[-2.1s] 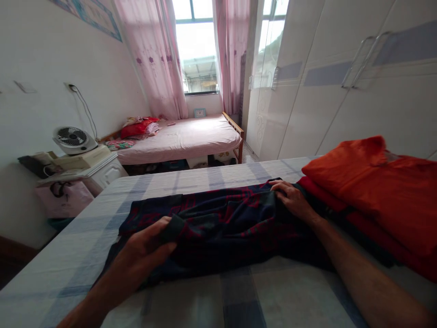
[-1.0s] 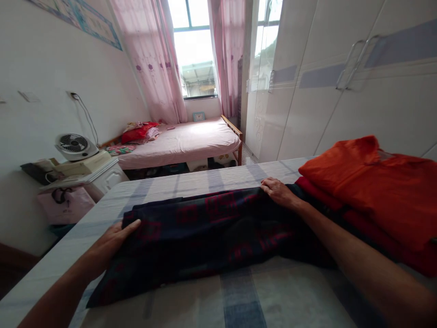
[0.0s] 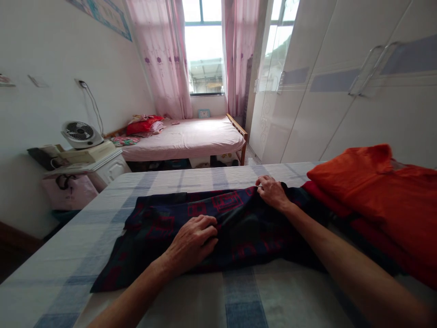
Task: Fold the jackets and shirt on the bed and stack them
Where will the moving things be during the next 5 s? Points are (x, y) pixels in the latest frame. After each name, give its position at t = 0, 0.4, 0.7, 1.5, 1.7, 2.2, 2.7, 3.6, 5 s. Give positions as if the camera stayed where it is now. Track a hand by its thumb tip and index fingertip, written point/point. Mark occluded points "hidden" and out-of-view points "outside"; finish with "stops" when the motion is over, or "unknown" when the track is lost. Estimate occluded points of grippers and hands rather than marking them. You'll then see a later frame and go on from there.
navy and red patterned shirt: (222, 228) (213, 231) (211, 230) (217, 233) (217, 233) (218, 231) (194, 228) (173, 234) (205, 264)
left hand: (211, 236)/(214, 235) (151, 217)/(150, 210) (138, 205)/(139, 196) (195, 241)/(200, 222) (196, 242)/(200, 224) (195, 241)/(200, 224) (106, 209)/(124, 197) (127, 267)/(134, 265) (154, 219)/(161, 217)
right hand: (259, 187)/(256, 188) (258, 204)/(255, 205) (262, 205)/(259, 205) (308, 219)/(310, 209) (324, 229)/(322, 227) (298, 215)/(293, 223) (223, 179)/(219, 180) (184, 201)/(193, 200) (230, 198)/(228, 199)

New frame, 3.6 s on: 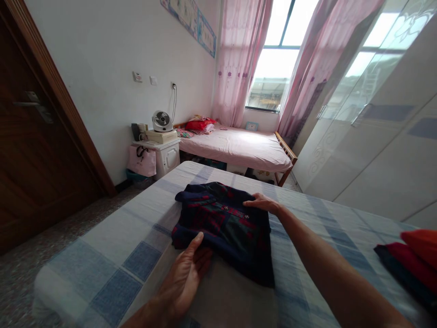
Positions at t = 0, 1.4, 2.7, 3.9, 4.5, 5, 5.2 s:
navy and red patterned shirt: (225, 228) (255, 270) (255, 264) outside outside outside outside
left hand: (204, 237)/(205, 237) (225, 209)/(227, 209) (220, 307)/(232, 267) outside (400, 258)/(423, 249) (277, 244)/(279, 236) (241, 230)/(239, 220)
right hand: (243, 203)/(247, 205) (299, 221)/(292, 220) (304, 249)/(294, 249) unknown

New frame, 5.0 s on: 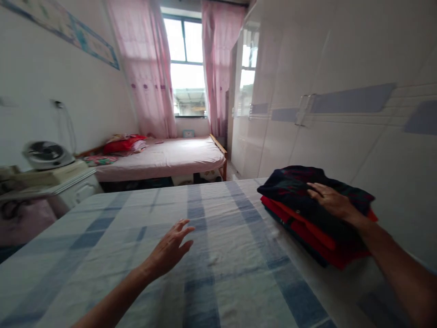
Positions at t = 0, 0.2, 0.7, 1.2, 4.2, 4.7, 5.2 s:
navy and red patterned shirt: (311, 193) (311, 193) (311, 193) (311, 193) hidden hidden (27, 292)
orange jacket: (321, 234) (321, 234) (321, 234) (321, 234) (321, 234) (321, 234) (325, 209)
left hand: (189, 241)/(194, 231) (156, 248)/(158, 237) stops
right hand: (310, 191)/(307, 185) (280, 199)/(274, 187) (237, 230)/(236, 221) (239, 230)/(235, 223) (240, 230)/(237, 222) (241, 231)/(234, 224) (283, 190)/(284, 178)

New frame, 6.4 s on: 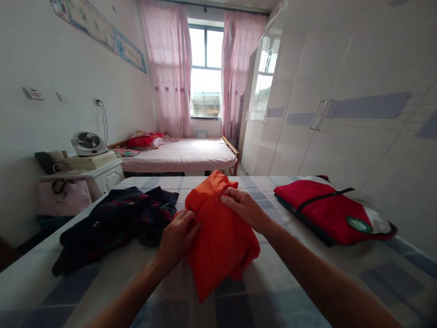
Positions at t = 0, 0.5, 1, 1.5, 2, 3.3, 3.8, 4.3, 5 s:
orange jacket: (218, 232) (144, 176) (116, 235) (138, 214) stops
red jacket with white and black trim: (328, 210) (328, 210) (328, 210) (328, 210) (324, 208) (211, 202) (107, 217) (111, 213) (107, 249)
teal jacket: (307, 225) (307, 225) (307, 225) (307, 225) (307, 225) (307, 225) (307, 225) (307, 225) (322, 209)
left hand: (200, 222)/(196, 224) (106, 94)/(110, 98) (137, 199)/(133, 203) (168, 232)/(169, 236) (187, 236)/(191, 229) (182, 155)/(180, 163) (122, 190)/(118, 186) (167, 217)/(173, 208) (180, 238)/(184, 232)
right hand: (224, 196)/(223, 202) (257, 214)/(252, 213) (253, 217)/(248, 218) (277, 199)/(271, 195) (326, 198)/(337, 197) (277, 206)/(275, 207) (273, 214)/(269, 213) (273, 214)/(268, 213) (307, 199)/(317, 201)

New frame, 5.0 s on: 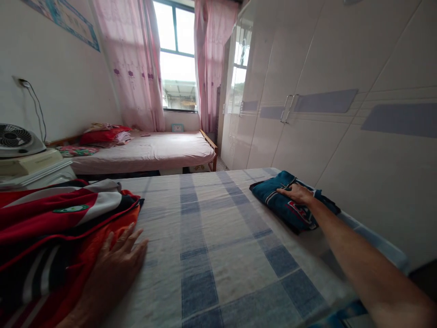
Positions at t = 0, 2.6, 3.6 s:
teal jacket: (290, 200) hidden (24, 221)
black hooded jacket with red print: hidden (300, 204) (291, 202)
right hand: (278, 190)/(287, 191) (247, 196)/(244, 192) (289, 187)/(291, 188)

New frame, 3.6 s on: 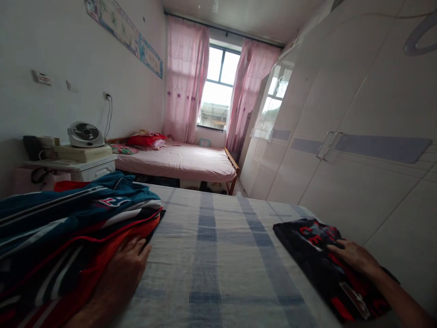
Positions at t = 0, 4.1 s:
black hooded jacket with red print: (331, 264) (249, 288)
left hand: (139, 256)/(151, 248) (141, 233)/(153, 224)
right hand: (328, 241)/(330, 242) (325, 254)/(320, 242)

